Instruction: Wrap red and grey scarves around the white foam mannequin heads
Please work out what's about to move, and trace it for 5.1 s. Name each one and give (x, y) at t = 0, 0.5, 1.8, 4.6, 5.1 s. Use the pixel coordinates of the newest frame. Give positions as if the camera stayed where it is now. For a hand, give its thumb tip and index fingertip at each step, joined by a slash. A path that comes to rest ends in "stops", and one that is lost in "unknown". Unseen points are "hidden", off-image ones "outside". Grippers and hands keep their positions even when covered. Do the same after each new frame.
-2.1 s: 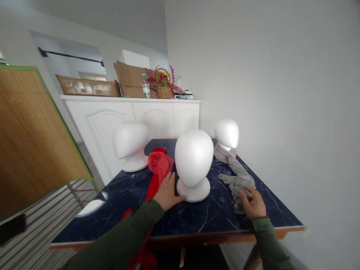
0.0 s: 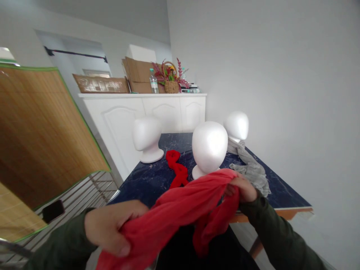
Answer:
coral red scarf: (183, 206) (217, 177) (216, 136) (202, 180) (209, 180)
deep red scarf: (178, 173) (178, 173) (164, 191) (172, 177) (172, 177)
right hand: (227, 179)/(226, 187) (269, 156)/(270, 163) (228, 92)/(231, 96) (223, 178)/(221, 176) (203, 193)/(207, 190)

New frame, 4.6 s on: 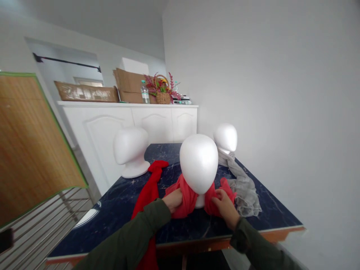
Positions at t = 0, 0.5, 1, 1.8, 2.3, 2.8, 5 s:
white foam mannequin head: (199, 164) (199, 164) (199, 164) (205, 162) (194, 164) (192, 166) (230, 150)
grey scarf: (244, 187) (244, 187) (244, 187) (244, 187) (244, 187) (233, 180) (257, 190)
coral red scarf: (188, 200) (196, 199) (197, 200) (200, 196) (190, 199) (184, 207) (232, 194)
right hand: (211, 196)/(210, 193) (188, 216)/(193, 212) (196, 211)/(193, 212) (212, 197)/(210, 202) (203, 200)/(204, 200) (228, 195)/(224, 192) (237, 172)/(237, 163)

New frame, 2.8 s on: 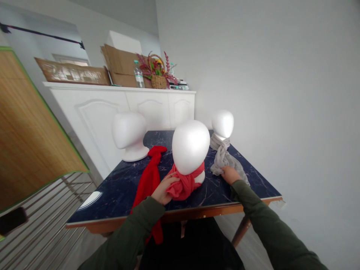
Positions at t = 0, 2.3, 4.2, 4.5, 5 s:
white foam mannequin head: (190, 149) (226, 136) (230, 135) stops
grey scarf: (226, 160) (247, 170) stops
coral red scarf: (183, 184) (226, 174) (230, 164) stops
deep red scarf: (148, 182) (148, 182) hidden (197, 182) (198, 184)
left hand: (182, 180)/(184, 172) (228, 162)/(215, 148) (139, 159)/(126, 154) (140, 149)/(123, 150) (144, 149)/(131, 149)
right hand: (222, 175)/(218, 173) (231, 155)/(231, 148) unknown

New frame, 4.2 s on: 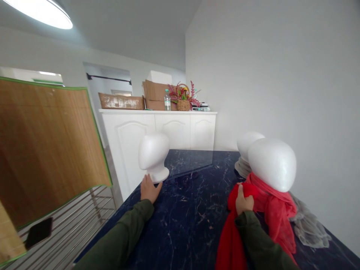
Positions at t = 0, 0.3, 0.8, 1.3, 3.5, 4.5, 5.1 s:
white foam mannequin head: (154, 155) (154, 155) (155, 154) (191, 195) (202, 202) stops
deep red scarf: hidden (230, 229) (230, 233) (230, 252) (233, 249) outside outside
left hand: (160, 182)/(149, 175) (162, 170)/(147, 170) (166, 171)/(154, 170) (195, 230)/(183, 212) (155, 211)/(157, 209) (162, 268)/(166, 257) outside

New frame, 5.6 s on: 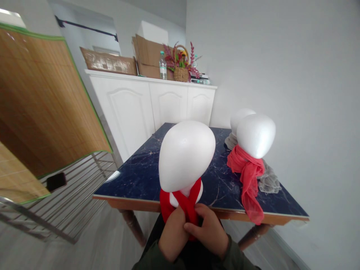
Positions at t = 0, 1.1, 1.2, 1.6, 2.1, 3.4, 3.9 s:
white foam mannequin head: (187, 158) (187, 158) (190, 160) (166, 155) (171, 155) (165, 159) (235, 151)
deep red scarf: (187, 205) (176, 206) (179, 208) (172, 201) (166, 201) (185, 204) (228, 213)
left hand: (191, 216)/(195, 212) (149, 214)/(159, 197) (154, 228)/(162, 214) (139, 215)/(132, 213) (126, 212)/(126, 205) (168, 201)/(161, 185) (225, 194)/(218, 176)
right hand: (188, 224)/(188, 218) (214, 173)/(216, 173) (213, 170)/(214, 172) (209, 176)/(208, 174) (208, 178)/(202, 172) (179, 204)/(184, 171) (226, 192)/(235, 170)

